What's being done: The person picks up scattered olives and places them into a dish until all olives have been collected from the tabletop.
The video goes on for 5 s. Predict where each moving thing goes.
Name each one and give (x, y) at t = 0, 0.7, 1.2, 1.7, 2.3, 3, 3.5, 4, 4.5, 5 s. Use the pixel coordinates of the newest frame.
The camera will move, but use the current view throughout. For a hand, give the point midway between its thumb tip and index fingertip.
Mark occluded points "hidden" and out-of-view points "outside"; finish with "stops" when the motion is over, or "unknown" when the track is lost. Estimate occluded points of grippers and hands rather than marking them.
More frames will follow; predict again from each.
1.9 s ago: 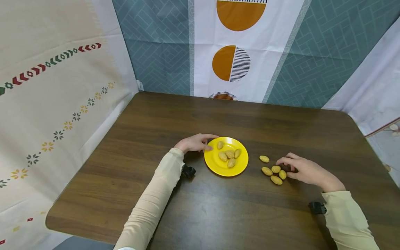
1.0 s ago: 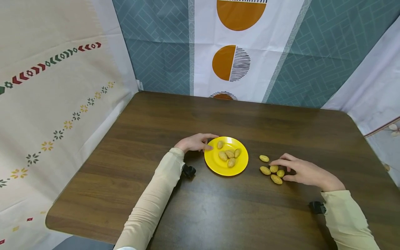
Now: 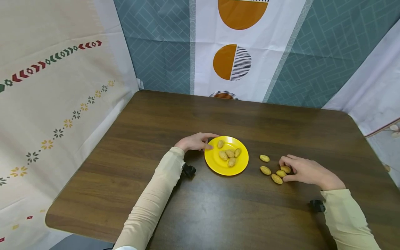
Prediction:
yellow-green olive: (286, 169) (288, 167) (279, 161) (260, 155) (237, 155) stops
yellow-green olive: (265, 170) (265, 170) (265, 170) (265, 170) (265, 170) (265, 170) (265, 170) (265, 169) (265, 169) (257, 162)
right hand: (280, 176) (284, 172) (276, 165) (258, 159) (235, 158) (236, 158) (246, 159) (259, 168) (261, 171) (255, 165)

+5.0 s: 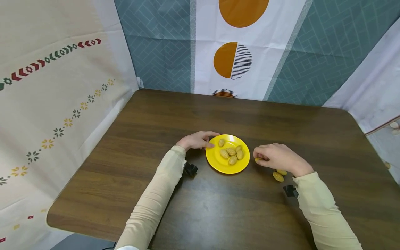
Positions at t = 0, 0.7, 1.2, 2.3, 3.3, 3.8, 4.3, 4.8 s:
yellow-green olive: (258, 160) (245, 163) (236, 165) stops
yellow-green olive: (282, 172) (282, 172) (282, 172) (282, 172) (280, 170) (276, 163) (254, 155) (245, 150)
right hand: (256, 163) (236, 159) (237, 158) (265, 162) (279, 174) (275, 167) (255, 159) (245, 152)

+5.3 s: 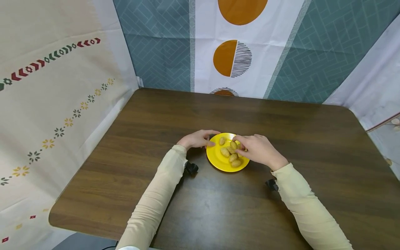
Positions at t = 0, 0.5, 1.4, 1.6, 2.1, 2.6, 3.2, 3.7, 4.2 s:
yellow-green olive: hidden hidden (267, 154) (267, 153) (249, 146) (231, 142) stops
right hand: (234, 149) (244, 146) (266, 158) (267, 158) (250, 151) (240, 143) (246, 145) (261, 156) (274, 175)

